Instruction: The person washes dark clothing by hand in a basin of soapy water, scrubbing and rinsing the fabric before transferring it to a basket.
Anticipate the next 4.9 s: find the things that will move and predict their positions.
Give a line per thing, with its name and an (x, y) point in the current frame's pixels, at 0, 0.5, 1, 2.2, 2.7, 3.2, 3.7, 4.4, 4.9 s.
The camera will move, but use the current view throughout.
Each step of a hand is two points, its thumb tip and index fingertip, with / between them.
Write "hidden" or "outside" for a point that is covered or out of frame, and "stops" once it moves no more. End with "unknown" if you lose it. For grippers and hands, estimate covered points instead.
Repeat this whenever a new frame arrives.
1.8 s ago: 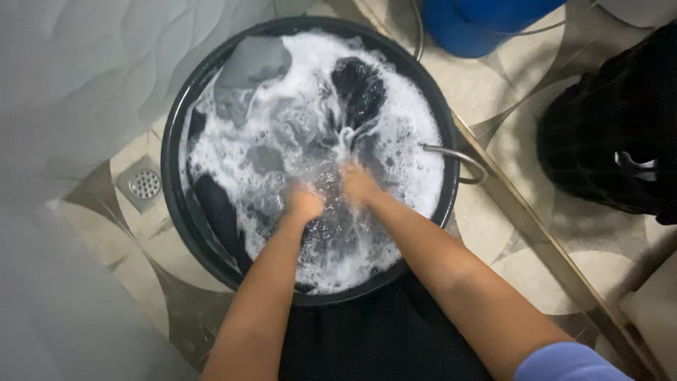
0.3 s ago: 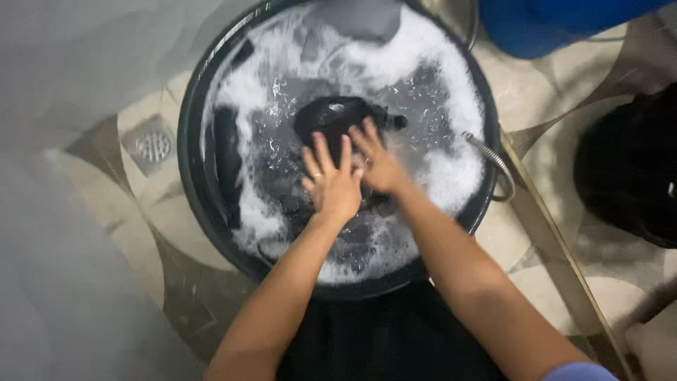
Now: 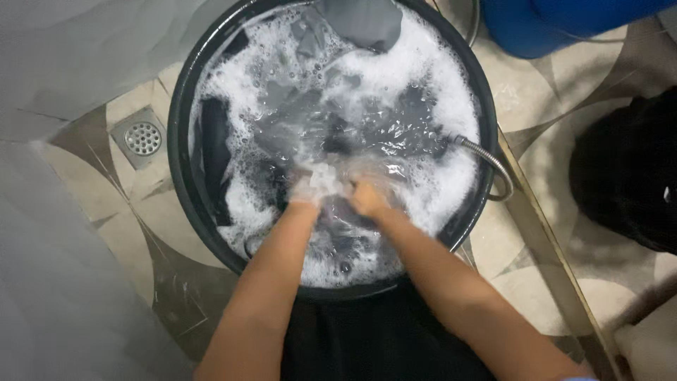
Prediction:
black garment with light stitching: (338, 175) (330, 144) (340, 159) (387, 53) (352, 141) (352, 186) (346, 170) (361, 165) (357, 202)
left hand: (332, 176)/(323, 157) (317, 125)/(335, 124) (323, 142)/(338, 149) (317, 64)/outside (350, 131)/(329, 83) (344, 180)/(345, 148) (333, 116)/(341, 103) (337, 171)/(329, 142) (348, 167)/(358, 151)
right hand: (348, 177)/(356, 168) (324, 173)/(334, 176) (343, 111)/(359, 125) (475, 96)/(537, 4) (422, 158)/(412, 151) (344, 163)/(353, 148) (338, 163)/(363, 153) (401, 119)/(415, 118) (400, 134)/(407, 135)

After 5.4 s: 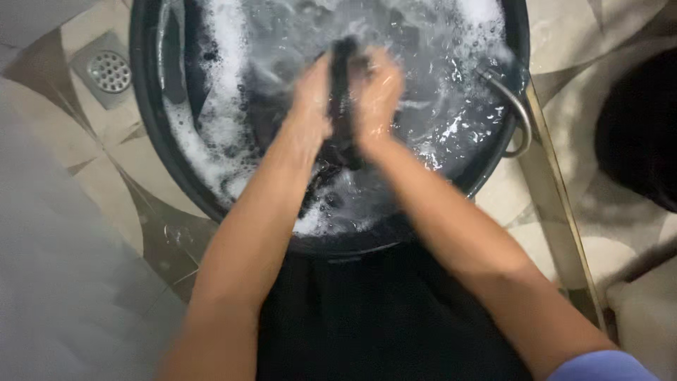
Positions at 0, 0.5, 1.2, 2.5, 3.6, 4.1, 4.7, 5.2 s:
black garment with light stitching: (341, 106) (339, 80) (352, 103) (350, 89) (352, 124) (378, 139) (460, 140) (352, 146)
left hand: (336, 51)/(344, 54) (346, 80)/(325, 38) (347, 59)/(353, 54) (302, 29)/(321, 6) (355, 178)/(347, 168) (332, 171)/(305, 158) (580, 60)/outside (341, 192)/(340, 155)
right hand: (351, 54)/(354, 69) (340, 110)/(345, 69) (402, 87)/(401, 85) (404, 82)/(387, 86) (361, 165)/(366, 142) (471, 163)/(431, 150) (491, 164)/outside (365, 187)/(369, 174)

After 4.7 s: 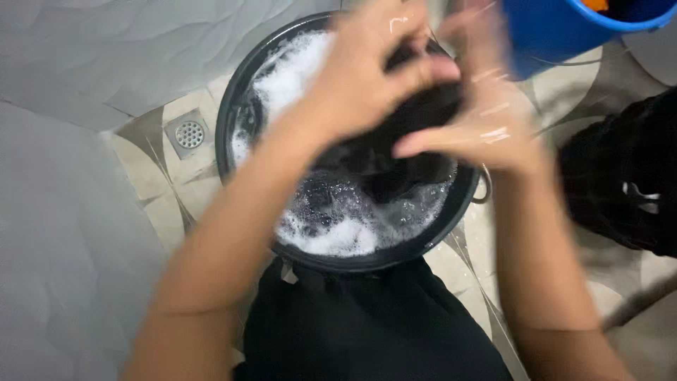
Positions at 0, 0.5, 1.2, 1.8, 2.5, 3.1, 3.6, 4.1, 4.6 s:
black garment with light stitching: (394, 132) (329, 177) (402, 84) (470, 89) (403, 70) (408, 147) outside (645, 154) hidden
left hand: (438, 80)/(405, 51) (320, 216)/(319, 185) (398, 171)/(347, 97) (481, 62)/(482, 2) (401, 10)/(408, 26) (401, 118)/(399, 116) (673, 23)/(649, 19) (368, 159)/(356, 154) (264, 136)/(234, 105)
right hand: (417, 153)/(461, 40) (341, 211)/(344, 201) (478, 10)/(477, 8) (483, 73)/(404, 80) (430, 104)/(471, 78) (357, 187)/(357, 161) outside (612, 162)/(658, 173) (340, 157)/(343, 138)

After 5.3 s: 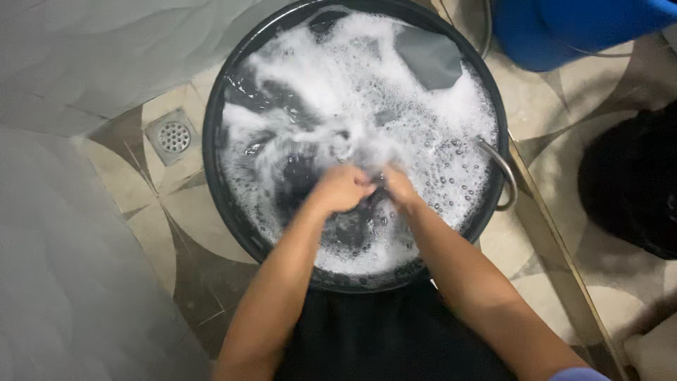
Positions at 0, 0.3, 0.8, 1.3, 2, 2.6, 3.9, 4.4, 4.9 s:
plain black garment: (328, 196) (341, 174) (354, 177) (349, 177) (344, 196) (353, 181) (341, 164) (340, 183) (339, 161)
left hand: (373, 190)/(364, 193) (320, 117)/(341, 118) (342, 134)/(351, 136) (349, 173)/(355, 147) (338, 143)/(343, 143) (346, 159)/(335, 155) (278, 127)/(291, 136) (347, 199)/(337, 168) (319, 114)/(342, 116)
right hand: (376, 159)/(364, 166) (360, 163)/(356, 169) (328, 180)/(335, 189) (357, 172)/(361, 151) (329, 163)/(335, 171) (378, 134)/(388, 125) (390, 126)/(392, 126) (355, 180)/(376, 154) (365, 148)/(353, 145)

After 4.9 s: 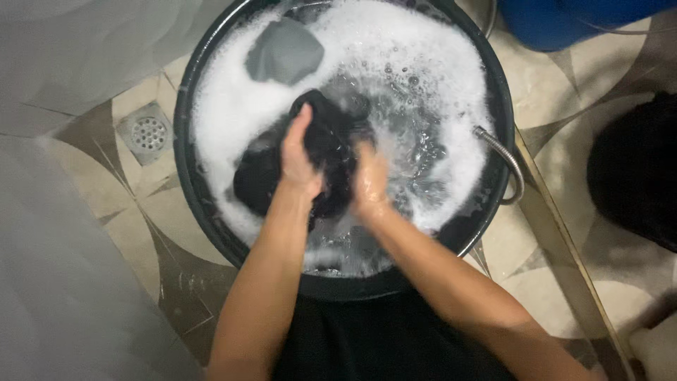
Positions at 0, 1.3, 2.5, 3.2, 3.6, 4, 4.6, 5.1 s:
plain black garment: (323, 153) (351, 181) (353, 188) (368, 205) (430, 167) (425, 177) (352, 191) (437, 96)
left hand: (307, 105)/(331, 107) (338, 156)/(333, 141) (339, 201)/(350, 164) (327, 212)/(329, 197) (324, 128)/(325, 75) (568, 33)/outside (348, 227)/(347, 177) (419, 139)/(410, 89)
right hand: (360, 140)/(348, 137) (368, 178)/(373, 159) (380, 190)/(387, 168) (407, 223)/(402, 214) (668, 138)/(664, 98) (471, 105)/(528, 22) (366, 210)/(360, 198) (537, 75)/(520, 28)

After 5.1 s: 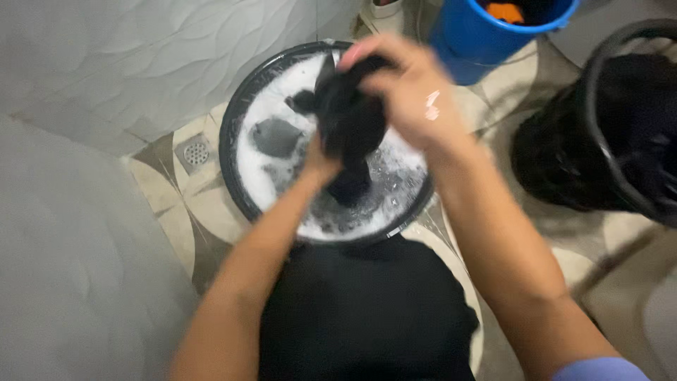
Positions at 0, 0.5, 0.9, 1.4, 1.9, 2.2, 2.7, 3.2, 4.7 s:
plain black garment: (349, 116) (410, 51) (392, 28) (364, 87) (380, 119) (569, 89) (560, 135) hidden hidden
gray garment: (275, 138) (275, 138) (275, 138) (275, 138) (275, 138) (275, 138) (275, 138) (298, 187) (297, 185)
left hand: (350, 150)/(341, 121) (405, 2)/outside outside (390, 66)/(387, 78) (358, 119)/(357, 111) (332, 139)/(327, 134) (228, 191)/(205, 172) (315, 245)/(313, 230) (292, 158)/(269, 146)
right hand: (377, 93)/(362, 74) (456, 30)/(389, 48) outside (364, 146)/(374, 124) (433, 103)/(443, 91) (639, 100)/(617, 94) (603, 144)/(643, 138) (285, 184)/(273, 166) (312, 203)/(302, 191)

